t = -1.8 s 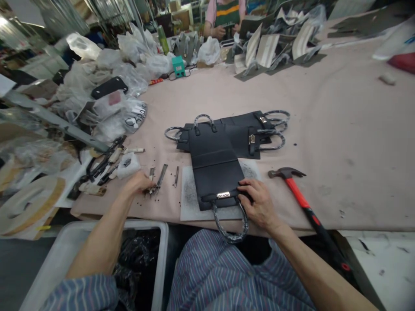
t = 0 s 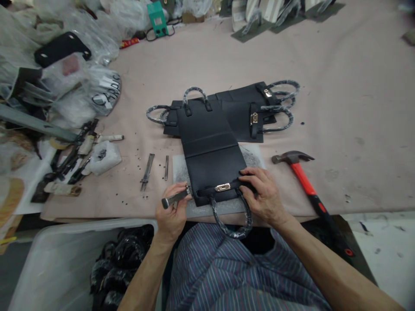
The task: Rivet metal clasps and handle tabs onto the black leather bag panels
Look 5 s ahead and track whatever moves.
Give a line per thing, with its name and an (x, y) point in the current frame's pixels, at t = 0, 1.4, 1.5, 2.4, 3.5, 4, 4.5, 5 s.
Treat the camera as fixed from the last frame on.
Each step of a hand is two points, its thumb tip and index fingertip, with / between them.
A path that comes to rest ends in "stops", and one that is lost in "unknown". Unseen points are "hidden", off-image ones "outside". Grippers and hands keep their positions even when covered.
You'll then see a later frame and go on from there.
claw hammer with red and black handle: (311, 194) (311, 194) (311, 194) (311, 194) (318, 208) (284, 209) (301, 214) (321, 181)
steel punch with crosspiece tip: (176, 198) (183, 202) (183, 207) (189, 197) (200, 190) (201, 190) (199, 197) (198, 191)
left hand: (187, 195)/(187, 191) (196, 198)/(197, 195) (195, 201)/(197, 197) (199, 196)/(202, 193) (203, 195)/(205, 191) (202, 195)/(207, 192) (202, 196)/(207, 192) (201, 195)/(204, 188)
right hand: (243, 187)/(239, 181) (243, 186)/(239, 181) (243, 186)/(239, 181) (243, 186)/(240, 180) (298, 189)/(300, 189) (277, 220)/(282, 228) (287, 227)/(303, 244) (300, 182)/(305, 194)

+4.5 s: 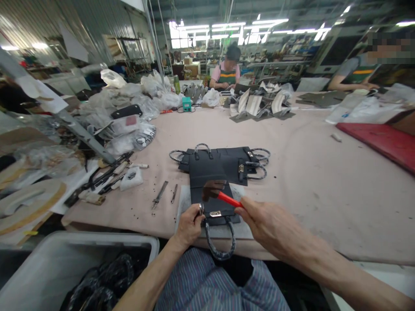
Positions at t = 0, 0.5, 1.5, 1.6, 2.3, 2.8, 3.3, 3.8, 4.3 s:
claw hammer with red and black handle: (252, 212) (274, 207) (289, 222) stops
steel punch with crosspiece tip: (200, 211) (200, 207) (193, 213) (186, 203) (191, 208) (184, 199) (215, 198) (218, 202) (217, 201)
left hand: (202, 213)/(206, 210) (201, 213)/(204, 207) (201, 213)/(201, 211) (196, 208)/(197, 206) (198, 206)/(196, 204) (196, 203)/(196, 200) (226, 204)/(226, 201) stops
right hand: (238, 206)/(246, 218) (257, 201)/(262, 210) (234, 214)/(228, 202) (233, 214)/(228, 203) (230, 214)/(225, 204) (236, 219)/(233, 206) (241, 221)/(236, 208) (241, 220)/(237, 214) (242, 223)/(231, 216)

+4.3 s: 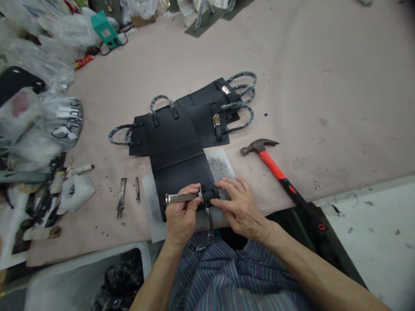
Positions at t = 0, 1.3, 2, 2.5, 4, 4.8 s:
claw hammer with red and black handle: (283, 179) (283, 179) (283, 179) (283, 179) (283, 179) (296, 204)
steel punch with crosspiece tip: (183, 198) (191, 202) (192, 203) (195, 214) (194, 205) (199, 199)
left hand: (197, 196)/(198, 193) (203, 200)/(203, 195) (202, 199)/(204, 197) (204, 202)/(206, 200) (203, 198)/(205, 196) (206, 198)/(209, 195)
right hand: (225, 207)/(210, 203) (224, 206)/(210, 202) (226, 205)/(214, 202) (223, 198)/(208, 191) (228, 183)/(227, 173) (271, 186)/(274, 190)

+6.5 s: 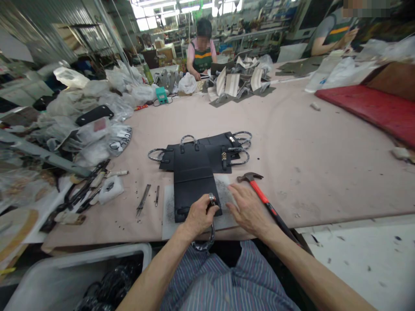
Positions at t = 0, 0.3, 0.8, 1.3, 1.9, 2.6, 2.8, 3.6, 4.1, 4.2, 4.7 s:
steel punch with crosspiece tip: (212, 200) (174, 199) (120, 198) (113, 211) stops
flat steel pronged punch: (144, 199) (144, 199) (144, 199) (144, 199) (144, 199) (144, 199) (144, 199) (144, 199) (143, 189) (145, 191) (175, 206)
left hand: (215, 206)/(217, 202) (217, 211)/(223, 211) (127, 205)/(124, 211) (190, 213)/(190, 210) (179, 216)/(187, 216) (179, 219)/(188, 217) (181, 222)/(191, 218) (144, 201)/(141, 203) (150, 196)/(146, 198) (157, 197)/(153, 197) (184, 208)/(182, 203)
right hand: (230, 203)/(227, 188) (217, 212)/(210, 199) (216, 212)/(211, 197) (214, 210)/(211, 205) (216, 209)/(207, 211) (217, 214)/(208, 212) (221, 214)/(210, 208) stops

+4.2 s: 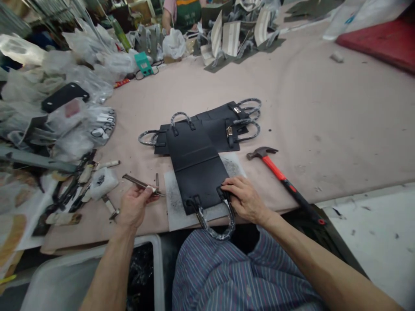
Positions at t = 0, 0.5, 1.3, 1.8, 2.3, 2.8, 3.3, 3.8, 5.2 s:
claw hammer with red and black handle: (284, 180) (284, 180) (284, 180) (284, 180) (284, 180) (284, 180) (289, 195) (277, 195) (285, 186)
flat steel pronged punch: (140, 183) (178, 195) (186, 197) (190, 196) (197, 190) (199, 189) (200, 189) (203, 193) (202, 192)
left hand: (155, 188)/(151, 188) (189, 197)/(187, 191) (199, 197)/(197, 194) (201, 196)/(200, 193) (204, 195)/(206, 192) stops
right hand: (233, 196)/(220, 190) (233, 195)/(220, 189) (233, 196)/(220, 189) (233, 196)/(221, 189) (233, 196)/(221, 189) (262, 185)/(254, 175) (276, 190)/(278, 188) (266, 198)/(279, 208) (232, 186)/(227, 177)

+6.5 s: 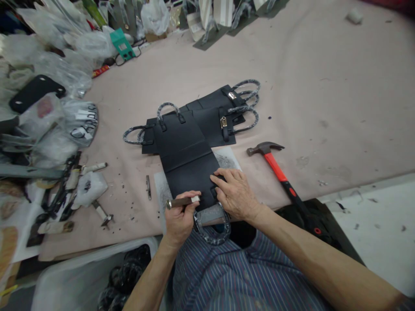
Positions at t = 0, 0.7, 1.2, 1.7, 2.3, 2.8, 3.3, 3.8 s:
claw hammer with red and black handle: (284, 182) (284, 182) (284, 182) (284, 182) (284, 182) (287, 192) (282, 227) (307, 219)
flat steel pronged punch: (184, 202) (196, 200) (192, 195) (195, 191) (194, 195) (199, 191) stops
left hand: (196, 200)/(196, 196) (202, 198)/(204, 194) stops
right hand: (217, 189)/(210, 179) (218, 189)/(211, 178) (217, 189)/(210, 179) (217, 189)/(210, 180) (230, 188)/(224, 178) (277, 186)/(278, 184) (261, 224)/(275, 230) (269, 223)/(284, 227)

